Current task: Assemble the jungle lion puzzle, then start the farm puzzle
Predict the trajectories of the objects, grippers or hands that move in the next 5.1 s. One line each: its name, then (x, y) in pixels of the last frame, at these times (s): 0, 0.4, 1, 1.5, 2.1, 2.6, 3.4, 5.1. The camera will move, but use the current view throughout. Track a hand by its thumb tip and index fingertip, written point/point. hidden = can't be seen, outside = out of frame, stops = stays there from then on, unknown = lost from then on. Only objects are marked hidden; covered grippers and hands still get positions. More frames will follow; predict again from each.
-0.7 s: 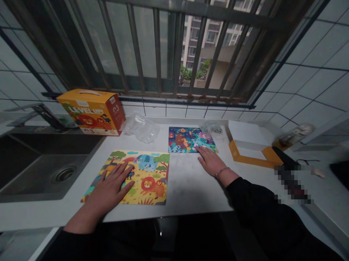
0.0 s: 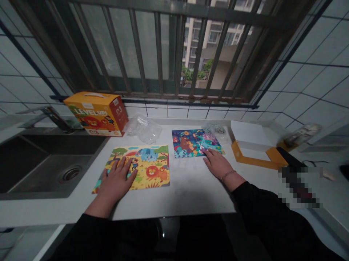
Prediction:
yellow jungle lion puzzle: (135, 167) (139, 161) (145, 154) (148, 143) (150, 138) stops
dark blue animal puzzle: (196, 143) (196, 143) (197, 141) (196, 139) (196, 139) (197, 137) stops
clear plastic bag for farm pieces: (215, 130) (215, 130) (215, 130) (215, 130) (215, 130) (215, 130) (215, 130) (179, 146)
stack of farm puzzle pieces: (219, 130) (219, 130) (219, 130) (219, 130) (219, 130) (219, 130) (219, 130) (173, 144)
left hand: (135, 169)/(131, 160) (139, 164)/(135, 154) (152, 156)/(145, 147) (153, 144)/(148, 138) (163, 145)/(160, 140) (167, 147)/(166, 140) (170, 146)/(170, 140) unknown
right hand: (205, 159)/(203, 150) (203, 157)/(204, 151) (191, 155)/(189, 149) (199, 142)/(200, 141) (204, 137)/(204, 133) (193, 151)/(193, 143) (195, 145)/(195, 138) (173, 152)/(172, 136)

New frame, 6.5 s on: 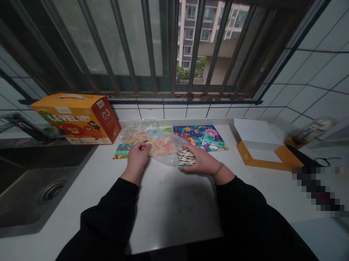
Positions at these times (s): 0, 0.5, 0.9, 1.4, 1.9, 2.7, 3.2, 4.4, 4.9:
clear plastic bag for farm pieces: (165, 149) (219, 134) stops
stack of farm puzzle pieces: (185, 157) (185, 167) (207, 138) (173, 166) (173, 165) (173, 164) (176, 161) stops
mint green puzzle piece: hidden hidden hidden hidden hidden hidden (177, 160) (196, 160) (230, 166)
left hand: (151, 145)/(149, 149) (169, 148)/(171, 146) (164, 145)/(163, 145) (172, 164)/(171, 148) (177, 178)/(178, 153) (177, 176)/(176, 154) (181, 171)/(178, 151) (184, 169)/(179, 153) (183, 168)/(180, 153)
right hand: (182, 169)/(179, 148) (189, 177)/(176, 160) (198, 140)/(204, 132) (169, 183)/(165, 158) unknown

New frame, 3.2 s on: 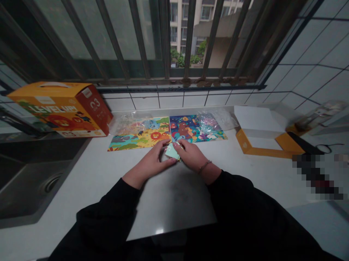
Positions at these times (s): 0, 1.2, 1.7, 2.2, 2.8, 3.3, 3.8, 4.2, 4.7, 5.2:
mint green puzzle piece: (171, 151) (192, 151) (227, 155) (238, 160) (248, 164) stops
red striped puzzle piece: hidden hidden hidden hidden hidden hidden (175, 152) (184, 154) (205, 163) (223, 161)
left hand: (176, 162)/(173, 142) (180, 159)/(175, 143) (179, 159)/(175, 143) (179, 159)/(175, 144) (179, 160)/(175, 144) (178, 160)/(175, 144) (179, 162)/(178, 147) (176, 163)/(175, 149) stops
right hand: (172, 145)/(174, 147) (195, 155)/(196, 144) (196, 167)/(193, 152) (212, 159)/(222, 149) (204, 159)/(208, 146) (191, 164)/(193, 149) (182, 171)/(176, 155) (183, 173)/(179, 158) (209, 172)/(209, 168) (214, 175)/(214, 167)

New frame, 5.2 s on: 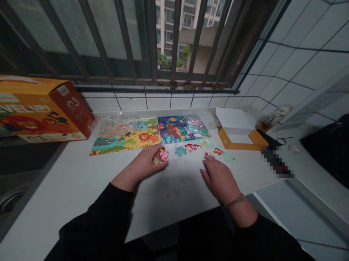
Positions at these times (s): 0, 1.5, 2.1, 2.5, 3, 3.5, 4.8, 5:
stack of farm puzzle pieces: (160, 156) (160, 157) (162, 162) (162, 161) (165, 163) (165, 164) (144, 157) (144, 157)
brown and pink puzzle piece: (161, 155) (161, 156) (192, 164) (211, 169) (233, 175) (246, 171) stops
yellow and brown puzzle piece: hidden hidden (176, 166) (202, 174) (220, 168) stops
red striped puzzle piece: (208, 157) hidden (215, 154) stops
left hand: (166, 163)/(164, 149) (167, 166)/(166, 150) (166, 169)/(170, 154) (166, 166)/(171, 156) (168, 167)/(174, 158) (169, 167)/(174, 157) (169, 170)/(179, 165) (174, 174)/(186, 166)
right hand: (202, 170)/(201, 163) (198, 158)/(196, 154) (177, 172)/(173, 162) (204, 181)/(198, 173) (229, 176)/(228, 173) (196, 185)/(190, 173) (197, 188)/(195, 171) (194, 194)/(189, 174)

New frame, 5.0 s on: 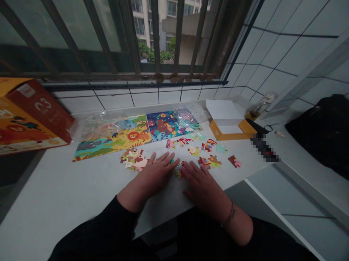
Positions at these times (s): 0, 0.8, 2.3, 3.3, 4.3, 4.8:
stack of farm puzzle pieces: (134, 159) (134, 159) (134, 159) (132, 155) (139, 159) (143, 165)
left hand: (168, 171)/(179, 162) (164, 166)/(168, 159) (172, 176)/(172, 177) (157, 162)/(156, 158) (156, 167)/(157, 167) (151, 171)/(151, 163)
right hand: (188, 189)/(182, 170) (184, 188)/(180, 171) (175, 175)/(175, 164) (173, 179)/(176, 179) (167, 188)/(162, 179) (169, 181)/(169, 175)

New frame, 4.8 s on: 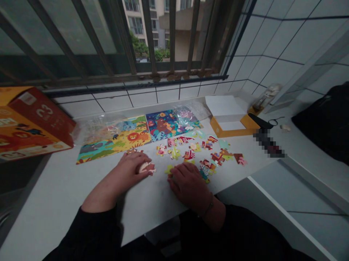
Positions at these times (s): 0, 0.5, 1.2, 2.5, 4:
stack of farm puzzle pieces: (143, 166) (141, 167) (138, 166) (135, 161) (134, 167)
left hand: (151, 172)/(151, 164) (147, 172)/(147, 160) (152, 167)/(153, 168) (141, 164)/(142, 157) (147, 179)/(147, 159)
right hand: (169, 181)/(169, 175) (158, 200)/(152, 179) (158, 198)/(154, 178) (167, 182)/(163, 170) (169, 186)/(170, 162)

